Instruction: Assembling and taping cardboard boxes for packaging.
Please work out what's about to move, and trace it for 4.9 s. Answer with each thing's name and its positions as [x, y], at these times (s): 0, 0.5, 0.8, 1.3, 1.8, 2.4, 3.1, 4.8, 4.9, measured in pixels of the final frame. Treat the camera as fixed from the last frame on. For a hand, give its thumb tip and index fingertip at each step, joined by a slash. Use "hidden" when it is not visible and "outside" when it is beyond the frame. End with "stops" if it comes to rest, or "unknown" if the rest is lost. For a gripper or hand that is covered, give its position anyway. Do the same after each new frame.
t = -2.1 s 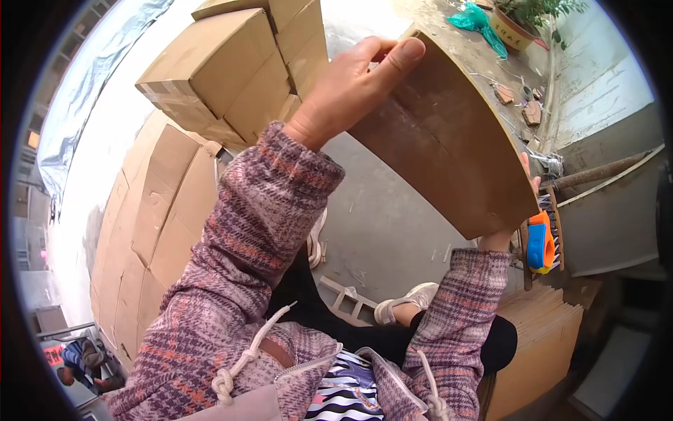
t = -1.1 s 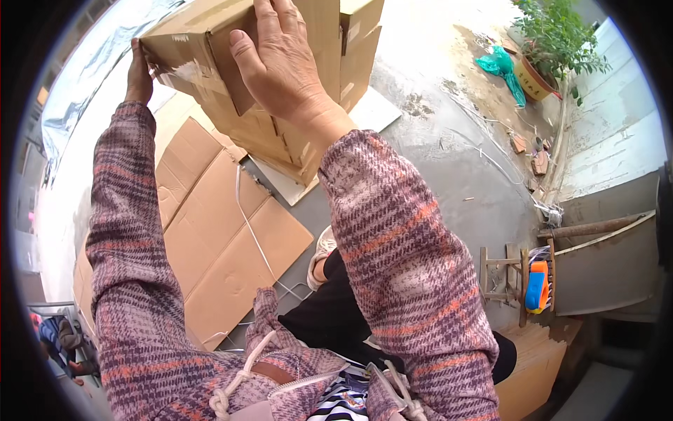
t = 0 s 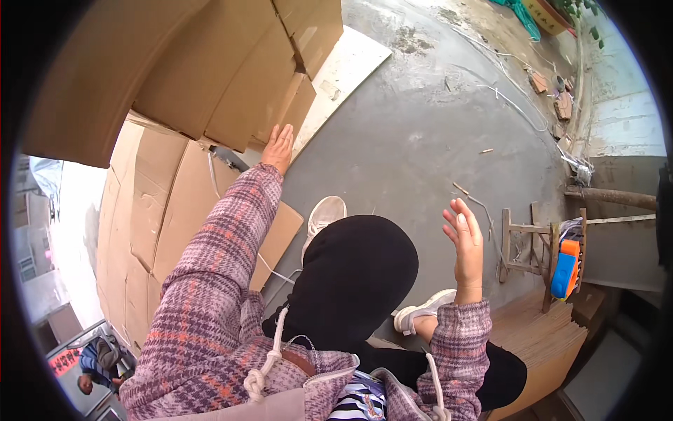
folding brown cardboard box: [547, 368] [547, 368] [547, 368] [547, 368] [527, 361] [573, 357] [436, 224] [450, 223] [449, 219]
taped brown cardboard box: [289, 111] [278, 107] [267, 106] [274, 107] [286, 120] stops
left hand: [287, 149]/[289, 132] [266, 145]/[273, 129] [255, 140]/[260, 126] [280, 133]/[293, 123] [535, 364]/[535, 353] [576, 379]/[580, 358] [427, 277]/[429, 249] [449, 179]/[441, 170] [451, 180]/[449, 170]
right hand: [462, 215]/[457, 200] [447, 212]/[443, 199] unknown

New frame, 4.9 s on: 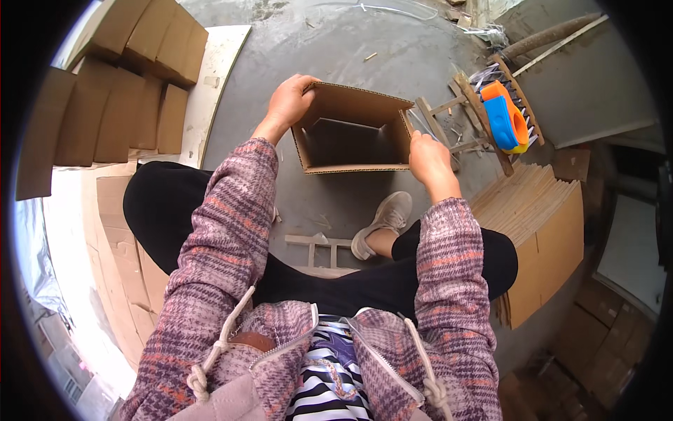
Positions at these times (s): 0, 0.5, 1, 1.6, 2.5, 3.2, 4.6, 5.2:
folding brown cardboard box: [352, 128] [361, 131] [361, 125] [363, 135] [369, 138] [355, 140] [344, 145] [347, 147]
blue and orange tape dispenser: [504, 118] [504, 118] [504, 118] [504, 118] [504, 118] [504, 118] [504, 107] [487, 77]
left hand: [316, 88]/[312, 83] [328, 100]/[312, 82] [312, 128]/[300, 118] [323, 110]/[311, 77] [338, 161]/[339, 134] [300, 184]/[331, 148] [363, 181]/[349, 142] unknown
right hand: [417, 148]/[419, 138] [413, 144]/[420, 126] [404, 145]/[419, 128] [398, 144]/[401, 129] [414, 133]/[420, 131] [403, 113]/[408, 108] [455, 73]/[473, 77] [487, 81]/[489, 91]

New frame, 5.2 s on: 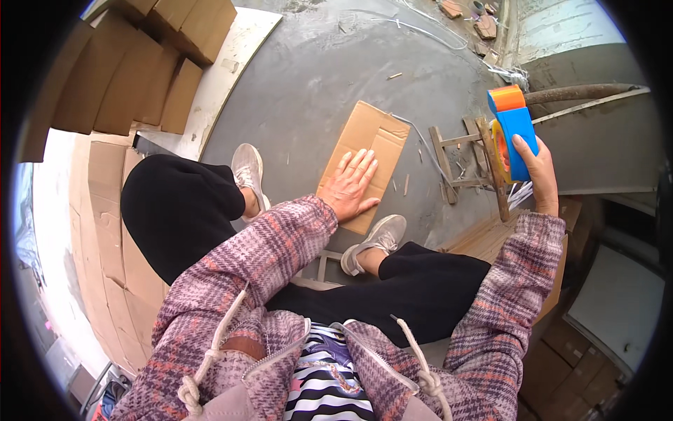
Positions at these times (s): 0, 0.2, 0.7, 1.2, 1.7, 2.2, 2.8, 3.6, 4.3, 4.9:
blue and orange tape dispenser: [512, 132] [408, 123] [384, 122] [392, 130] [391, 131] [406, 144] [405, 147] [388, 134] [385, 138] [435, 172]
right hand: [513, 139]/[510, 145] [418, 124]/[420, 129] [376, 119]/[387, 126] [385, 129]/[397, 132] [378, 122]/[393, 131] [388, 132]/[404, 141] [389, 137]/[402, 144] [372, 129]/[394, 134] [370, 131]/[390, 134] [432, 169]/[443, 176]

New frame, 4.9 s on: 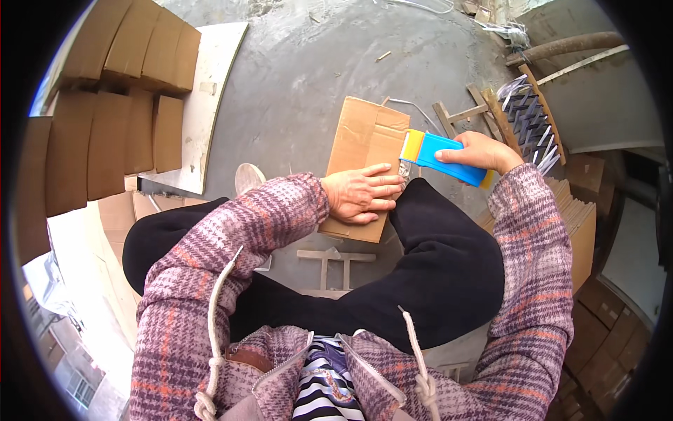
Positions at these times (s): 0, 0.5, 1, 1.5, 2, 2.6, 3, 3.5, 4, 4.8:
blue and orange tape dispenser: [444, 157] [441, 157] [432, 171] [415, 163] [437, 135] [420, 118] [447, 128] [435, 199] [372, 222] [381, 205]
left hand: [377, 217]/[393, 205] [374, 209]/[393, 190] [362, 212]/[377, 194] [360, 213]/[378, 195] [373, 187]/[386, 148] [373, 182]/[379, 152] [372, 231]/[378, 190] [363, 206]/[363, 183] [322, 181]/[327, 185] [322, 178]/[325, 182]
right hand: [440, 157]/[453, 160] [433, 156]/[445, 164] [437, 174]/[439, 176] [402, 157]/[419, 161] [428, 139]/[445, 143] [406, 119]/[417, 133] [437, 128]/[445, 140] [444, 219]/[439, 193] [382, 239]/[396, 218] [372, 209]/[403, 200]

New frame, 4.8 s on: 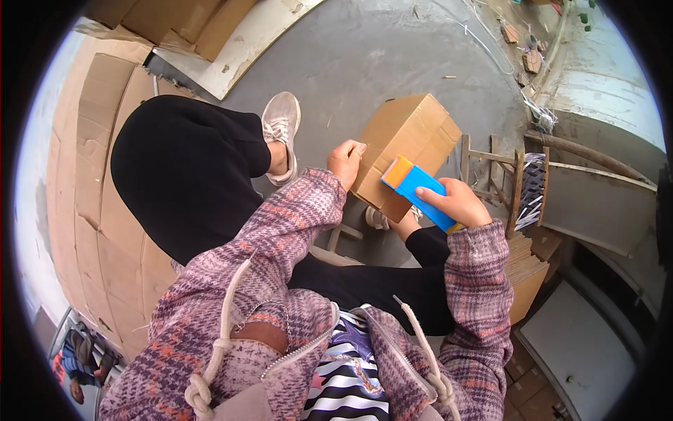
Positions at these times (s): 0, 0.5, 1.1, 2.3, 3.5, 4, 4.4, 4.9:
blue and orange tape dispenser: [421, 192] [418, 189] [418, 189] [443, 213] [448, 222] [426, 198] [478, 191] [536, 198]
left hand: [364, 145]/[361, 150] [366, 149]/[362, 147] [370, 164]/[363, 152] [368, 215]/[384, 215] [368, 215]/[398, 183] [363, 214]/[395, 182] [369, 213]/[397, 181] [383, 164]/[360, 122]
right hand: [419, 192]/[434, 196] [417, 189]/[433, 194] [410, 183]/[425, 184] [435, 208]/[443, 210] [446, 223]/[441, 213] [413, 189]/[420, 189] [467, 182]/[475, 184] [525, 171]/[538, 175]

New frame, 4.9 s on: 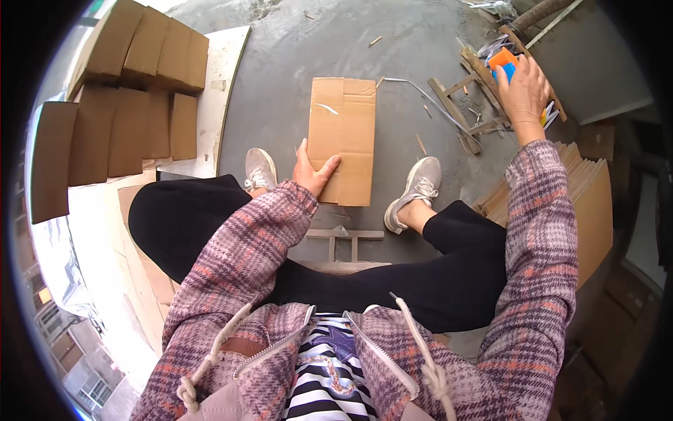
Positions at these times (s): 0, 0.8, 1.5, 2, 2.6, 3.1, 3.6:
folding brown cardboard box: [342, 141] [341, 148] [333, 122] [350, 125] [317, 125] stops
blue and orange tape dispenser: [515, 82] [505, 82] [505, 82] [513, 84] [420, 138] [407, 135] [411, 138]
left hand: [338, 160]/[304, 138] [337, 167]/[306, 146] [286, 122]/[264, 116] [292, 126]/[275, 129] [357, 130]/[372, 115] [339, 149]/[347, 136] [343, 149]/[341, 147]
right hand: [491, 66]/[512, 58] [382, 122]/[368, 133] [339, 72]/[348, 54] [508, 87]/[527, 93] [439, 165]/[450, 135] [430, 182]/[429, 135] [437, 183]/[432, 137]

